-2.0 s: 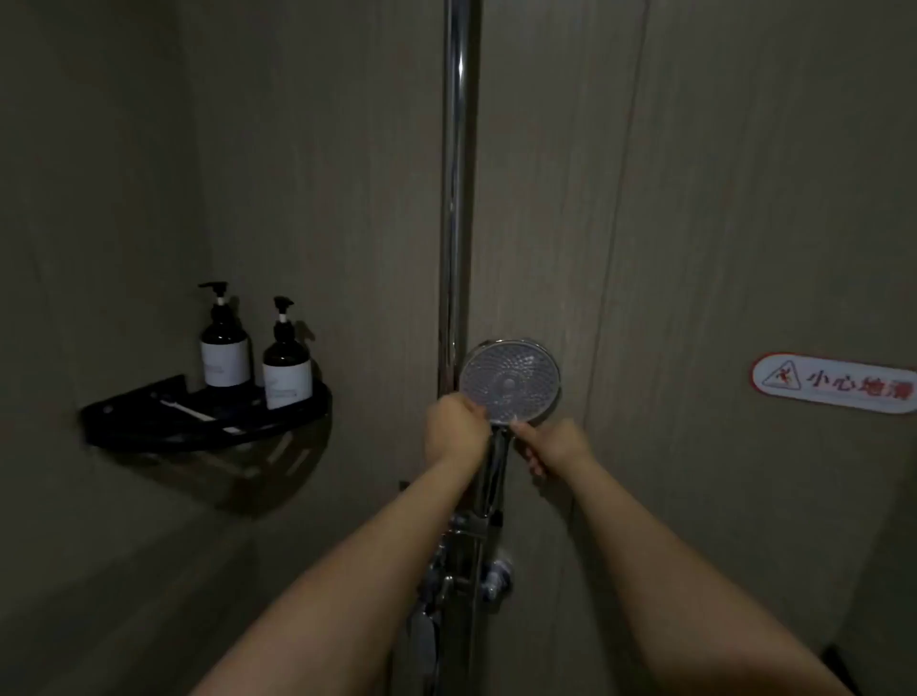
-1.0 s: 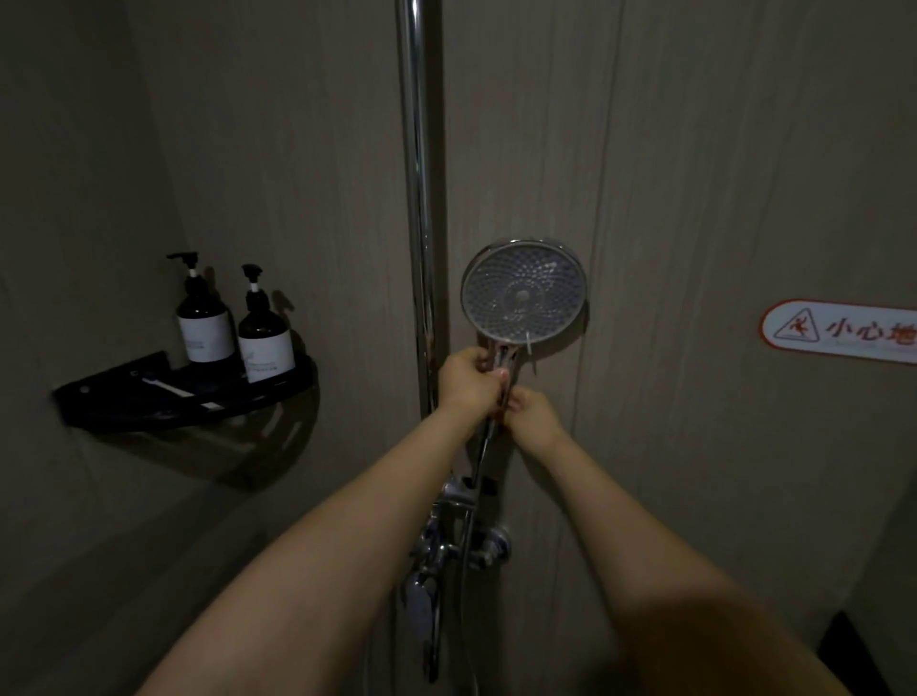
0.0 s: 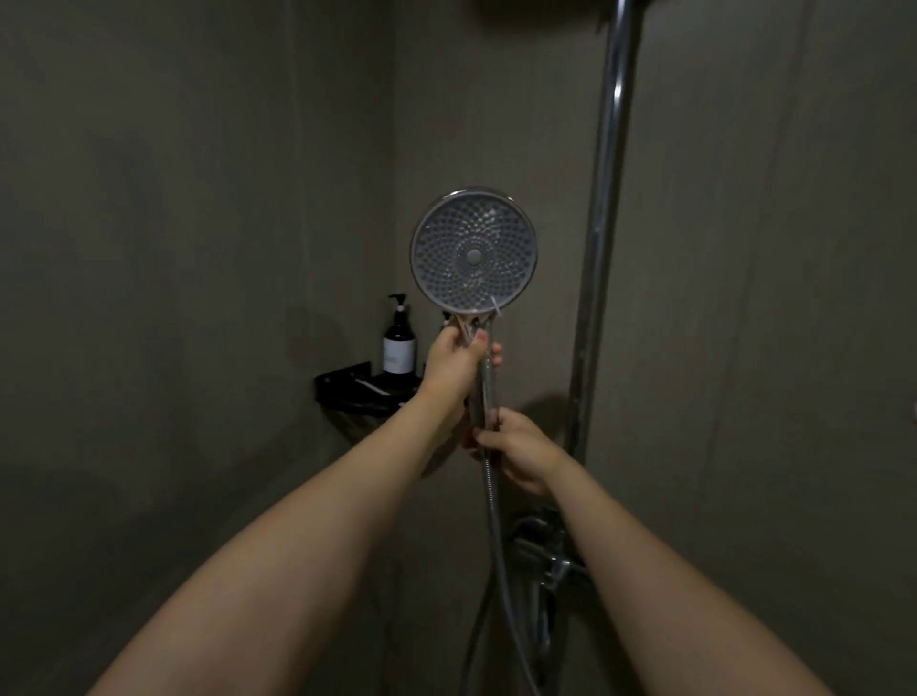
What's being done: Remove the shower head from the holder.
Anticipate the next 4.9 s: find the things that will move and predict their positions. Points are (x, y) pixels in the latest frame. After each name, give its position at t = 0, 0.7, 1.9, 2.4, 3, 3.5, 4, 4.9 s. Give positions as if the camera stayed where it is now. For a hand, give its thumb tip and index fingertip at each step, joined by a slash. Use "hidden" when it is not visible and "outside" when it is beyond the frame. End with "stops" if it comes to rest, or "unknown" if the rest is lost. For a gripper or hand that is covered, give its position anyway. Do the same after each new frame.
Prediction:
round chrome handheld shower head: (474, 278) (265, 379) (273, 407) (272, 403) (282, 403) stops
flexible metal shower hose: (504, 588) outside outside outside outside outside outside outside
left hand: (481, 331)/(485, 332) (318, 424)/(329, 420) (341, 442)/(344, 437) (338, 440)/(343, 437) (344, 440)/(350, 436) (343, 436)/(349, 434) stops
right hand: (469, 436)/(466, 426) (352, 523)/(340, 535) (393, 506)/(394, 520) (392, 506)/(387, 524) (403, 510)/(390, 531) (399, 506)/(390, 524) (405, 502)/(394, 528) (397, 517)/(405, 514)

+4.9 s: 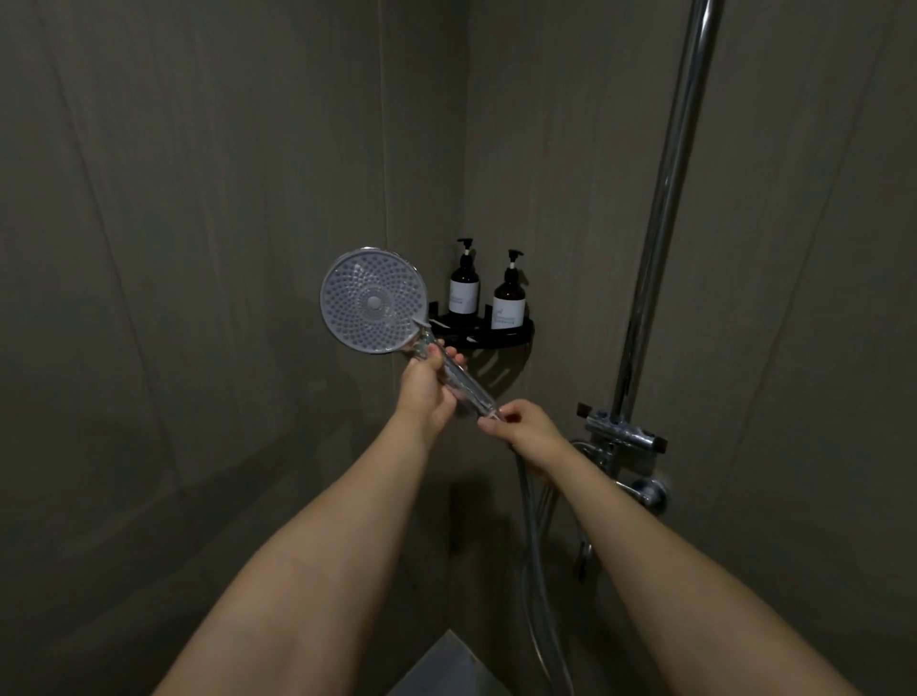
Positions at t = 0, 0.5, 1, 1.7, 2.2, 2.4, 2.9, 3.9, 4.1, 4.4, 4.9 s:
round chrome handheld shower head: (388, 316) (394, 320) (398, 313) (392, 310) (394, 311) (390, 314) (397, 319) (405, 385) (410, 391) (418, 391) (423, 381)
flexible metal shower hose: (537, 574) (530, 577) (531, 575) (525, 576) (526, 580) (532, 582) (531, 601) (549, 643) (546, 648) (539, 649) (548, 645)
left hand: (439, 350)/(445, 345) (445, 353)/(451, 348) (446, 350)/(454, 343) (440, 345)/(447, 342) (441, 347)/(448, 343) (439, 349)/(445, 345) (441, 356)/(448, 353) (452, 418)/(455, 414) (455, 424)/(460, 421) (464, 425)/(467, 421) (466, 418)/(471, 413)
right hand: (479, 415)/(484, 415) (482, 424)/(492, 423) (484, 424)/(490, 431) (481, 419)/(486, 429) (485, 413)/(480, 430) (494, 413)/(492, 423) (487, 421)/(474, 437) (490, 482)/(493, 478) (494, 490)/(498, 495) stops

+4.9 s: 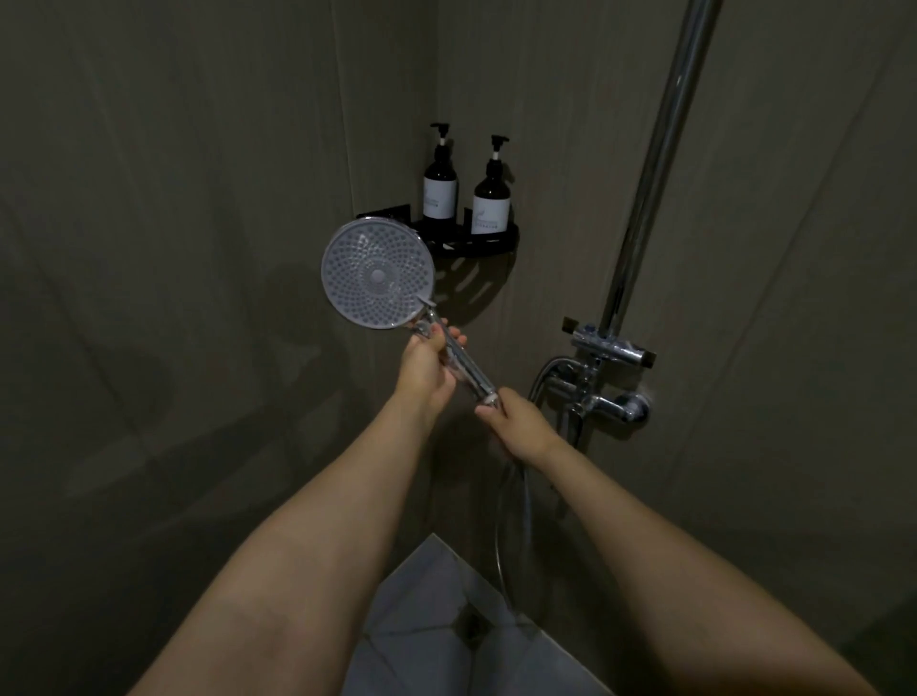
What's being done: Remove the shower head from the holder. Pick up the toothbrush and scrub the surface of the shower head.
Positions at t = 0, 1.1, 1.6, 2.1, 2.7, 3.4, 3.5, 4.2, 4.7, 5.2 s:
round chrome handheld shower head: (391, 290) (406, 274) (441, 253) (546, 261) (550, 246) (543, 264) (542, 265) (519, 256) stops
flexible metal shower hose: (527, 557) (541, 559) (563, 511) (620, 491) (660, 433) (649, 430) (652, 430) (647, 428) (654, 437) (644, 432)
left hand: (442, 332)/(447, 325) (443, 324)/(448, 322) (472, 303)/(478, 300) (562, 311)/(572, 310) (566, 294)/(577, 290) (558, 311)/(567, 307) (558, 312)/(567, 308) (537, 300)/(547, 298) (543, 309)/(552, 304) (539, 301)/(547, 298)
right hand: (476, 406)/(484, 415) (528, 367)/(523, 372) (560, 362)/(556, 364) (654, 350)/(664, 352) (638, 332)/(640, 335) (635, 345)/(643, 345) (636, 347)/(643, 344) (617, 351)/(633, 347) (632, 346)/(632, 358) (626, 349)/(634, 352)

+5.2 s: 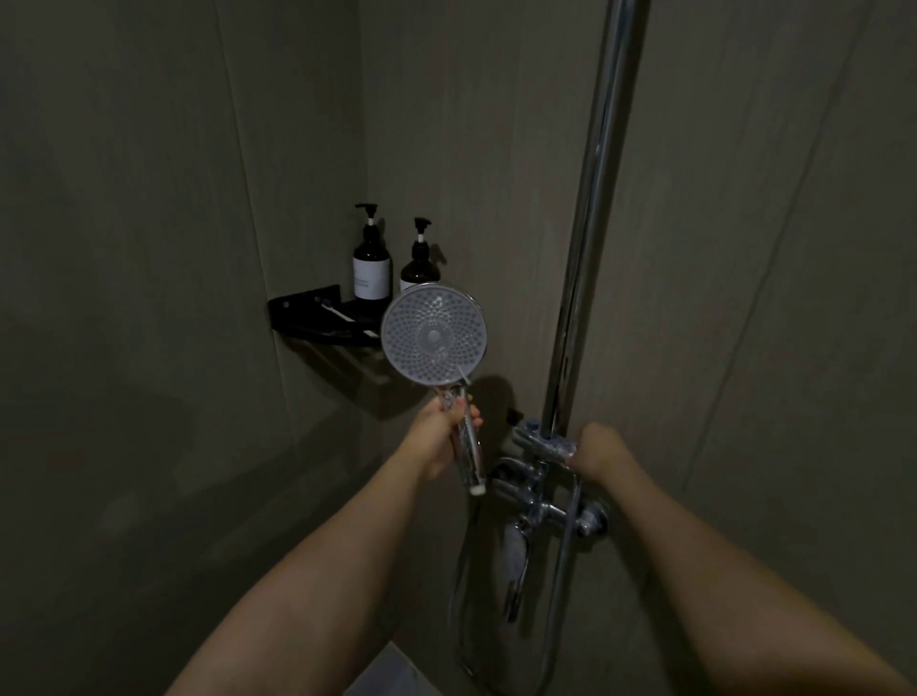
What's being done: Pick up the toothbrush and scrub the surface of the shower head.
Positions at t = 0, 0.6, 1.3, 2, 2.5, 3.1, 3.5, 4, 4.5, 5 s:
round chrome handheld shower head: (440, 354) (367, 299) (236, 229) (266, 236) (309, 351) (233, 359) (244, 330) (255, 333) (272, 338) (251, 336)
flexible metal shower hose: (553, 646) outside stops
white toothbrush: (348, 319) (348, 319) (348, 319) (360, 227) (335, 323) (282, 349) (304, 319) (285, 329) (319, 270) (293, 356)
left hand: (464, 402)/(472, 400) (401, 346)/(406, 343) (280, 277)/(284, 276) (286, 285)/(291, 284) (322, 412)/(323, 414) (240, 440)/(235, 450) (252, 402)/(248, 413) (263, 402)/(260, 415) (272, 402)/(272, 416) (255, 401)/(250, 416)
right hand: (572, 453)/(583, 455) (443, 364)/(450, 360) (346, 324)/(359, 322) (367, 240)/(362, 258) (350, 330)/(363, 359) (308, 349)/(319, 383) (322, 327)/(336, 373) (331, 308)/(332, 344) (332, 311)/(323, 320) (335, 330)/(336, 360)

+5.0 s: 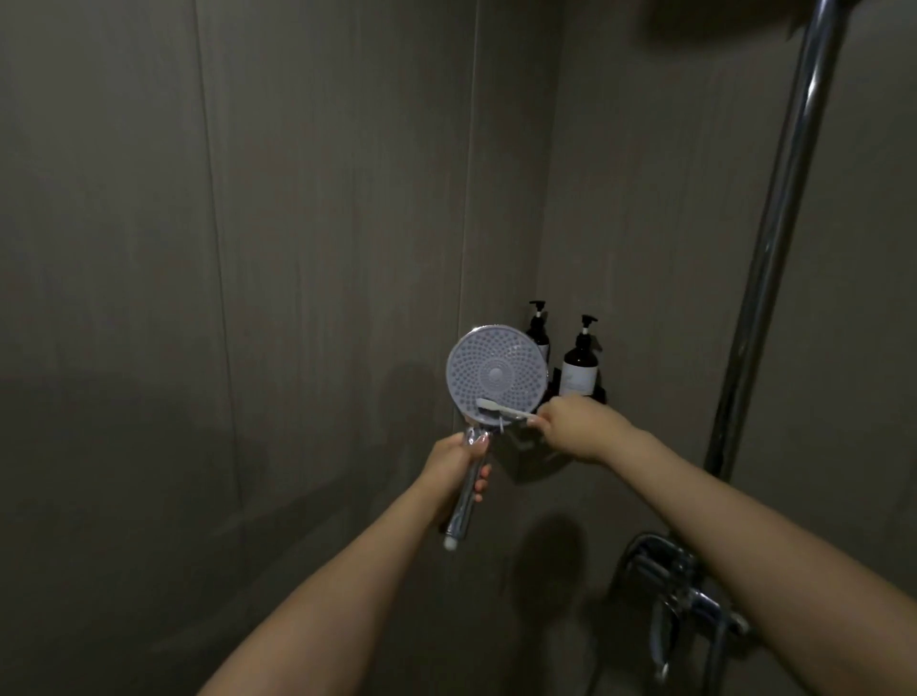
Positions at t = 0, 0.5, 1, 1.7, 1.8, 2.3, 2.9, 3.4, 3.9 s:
round chrome handheld shower head: (491, 395) (484, 398) (491, 405) (497, 386) (493, 386) (494, 387) (491, 391) (506, 379) (498, 387)
white toothbrush: (512, 412) (544, 376) (525, 421) (539, 360) (512, 383) (544, 348) (547, 368) (517, 390) (544, 392)
left hand: (486, 440)/(486, 449) (482, 447)/(481, 453) (487, 449)/(487, 459) (495, 432)/(493, 444) (492, 432)/(493, 443) (491, 433)/(490, 444) (489, 436)/(490, 447) (502, 425)/(500, 437) (495, 428)/(494, 439)
right hand: (548, 397)/(544, 419) (556, 398)/(554, 419) (545, 415)/(556, 443) (551, 375)/(553, 393) (543, 379)/(538, 390) (551, 376)/(542, 395) (559, 392)/(556, 415) (539, 394)/(540, 411) (559, 392)/(585, 413)

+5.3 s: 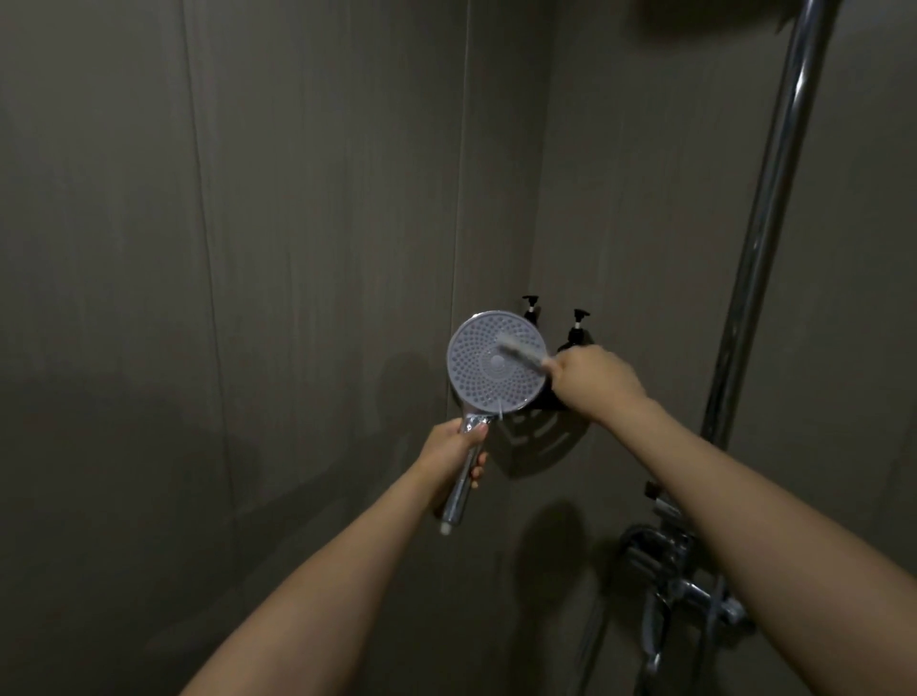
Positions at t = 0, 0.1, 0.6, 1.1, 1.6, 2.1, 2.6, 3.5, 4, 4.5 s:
round chrome handheld shower head: (491, 380) (493, 383) (495, 379) (488, 384) (510, 401) (543, 454) (574, 512) (584, 537) stops
white toothbrush: (532, 359) (536, 366) (526, 394) (564, 369) (543, 411) (583, 452) (604, 556) (622, 603) stops
left hand: (487, 425)/(485, 437) (486, 426)/(484, 438) (491, 420)/(492, 435) (458, 402)/(497, 444) (478, 414)/(516, 460) (550, 484)/(549, 507) (608, 565)/(607, 564) (624, 598)/(612, 590) stops
right hand: (550, 359)/(559, 387) (554, 357)/(563, 389) (552, 377)/(551, 402) (571, 391)/(579, 423) (559, 411)/(575, 441) (590, 465)/(586, 494) (609, 589)/(621, 579) (672, 552)/(661, 545) (670, 553)/(663, 547) (661, 549)/(659, 554)

